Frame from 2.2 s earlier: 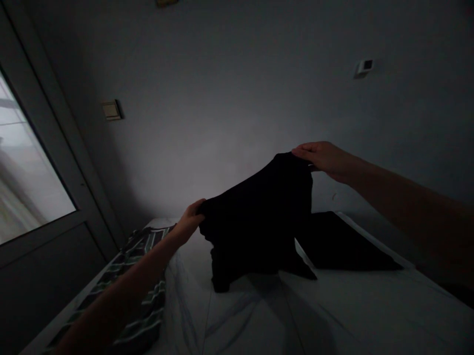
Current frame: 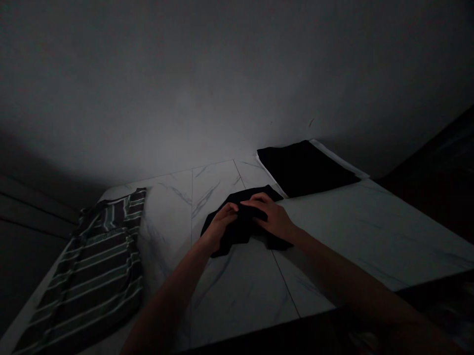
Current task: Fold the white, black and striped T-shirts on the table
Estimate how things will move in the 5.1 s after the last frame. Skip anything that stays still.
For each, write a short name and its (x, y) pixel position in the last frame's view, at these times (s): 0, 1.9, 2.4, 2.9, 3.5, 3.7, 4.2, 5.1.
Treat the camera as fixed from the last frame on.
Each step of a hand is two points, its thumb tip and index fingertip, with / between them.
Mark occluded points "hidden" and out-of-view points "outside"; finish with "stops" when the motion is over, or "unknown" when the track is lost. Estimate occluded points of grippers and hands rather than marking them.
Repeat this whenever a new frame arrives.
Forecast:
black T-shirt: (243, 222) (229, 281) (219, 225) (221, 216) (219, 218) (219, 218) (220, 219) (221, 224)
left hand: (239, 216)/(236, 211) outside (162, 180)/(159, 182) (179, 177)/(178, 176) (199, 200)/(201, 190) (169, 251)/(174, 236) (175, 279)/(177, 274) (154, 299)/(158, 305)
right hand: (253, 216)/(243, 206) (418, 102)/(381, 141) (244, 157)/(247, 164) (236, 161)/(237, 162) (226, 201)/(222, 190) (260, 207)/(257, 196) (283, 245)/(275, 234) (287, 263)/(276, 262)

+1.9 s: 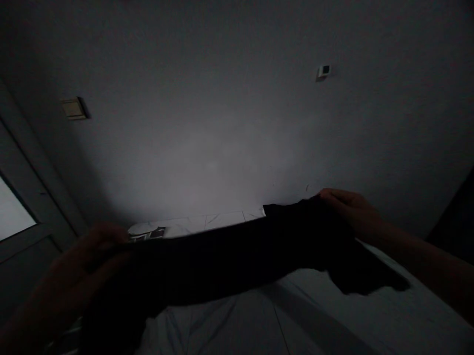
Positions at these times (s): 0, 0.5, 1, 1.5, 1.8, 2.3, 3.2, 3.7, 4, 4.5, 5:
black T-shirt: (233, 259) (226, 268) (228, 265) (226, 265) (226, 265) (227, 265) (227, 269) (226, 272) stops
left hand: (123, 249)/(120, 243) (188, 219)/(185, 220) (196, 220)/(195, 219) (210, 243)/(213, 234) (176, 291)/(182, 276) (176, 322)/(180, 317) (154, 341)/(156, 350) unknown
right hand: (316, 194)/(318, 209) (252, 209)/(254, 216) (246, 212)/(247, 213) (234, 248)/(231, 237) (265, 259)/(263, 248) (286, 303)/(279, 290) (289, 324)/(279, 321) (294, 330)/(284, 321) (303, 330)/(294, 330) (263, 296)/(265, 303) (236, 252)/(238, 242)

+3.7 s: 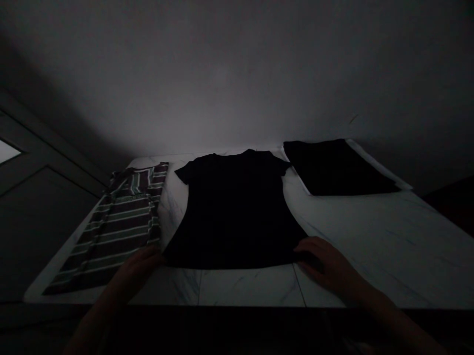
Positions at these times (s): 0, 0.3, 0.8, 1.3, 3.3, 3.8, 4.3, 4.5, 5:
black T-shirt: (236, 208) (235, 208) (237, 210) (237, 210) (233, 202) (239, 200) (225, 193) stops
right hand: (303, 259)/(294, 252) (313, 259)/(303, 259) (275, 232)/(276, 236) (246, 190)/(249, 181) (189, 173)/(191, 165) (277, 153)/(270, 150) (290, 165)/(285, 161) (290, 164)/(286, 160) (296, 153)/(290, 152)

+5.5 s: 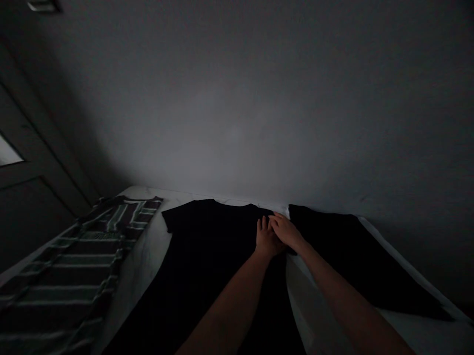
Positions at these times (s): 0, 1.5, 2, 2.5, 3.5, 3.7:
black T-shirt: (215, 274) (218, 292) (237, 299) (236, 305) (234, 301) (234, 301)
left hand: (286, 241)/(280, 220) (127, 342)/(138, 332) outside outside (238, 229)/(241, 215) (251, 257)/(256, 241)
right hand: (272, 220)/(266, 216) (184, 207)/(182, 205) (238, 209)/(236, 210) unknown

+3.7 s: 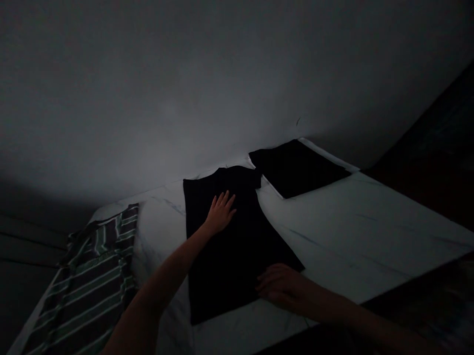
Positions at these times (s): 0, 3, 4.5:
black T-shirt: (230, 240) (221, 242) (229, 251)
right hand: (267, 295)/(255, 301) (205, 204)/(208, 193) (213, 200)/(220, 188)

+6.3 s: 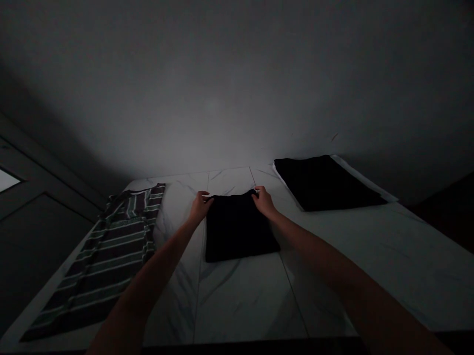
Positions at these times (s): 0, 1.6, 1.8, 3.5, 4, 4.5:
black T-shirt: (238, 227) (314, 138) (329, 141) (318, 188) stops
striped T-shirt: (111, 251) (111, 251) (111, 251) (90, 275) (214, 273) (240, 274)
left hand: (213, 200)/(209, 195) (289, 134)/(288, 131) (309, 150)/(301, 143) (155, 243)/(158, 236) (290, 290)/(289, 291) (188, 230)/(187, 220)
right hand: (253, 194)/(253, 188) (327, 117)/(328, 119) (343, 134)/(342, 136) unknown

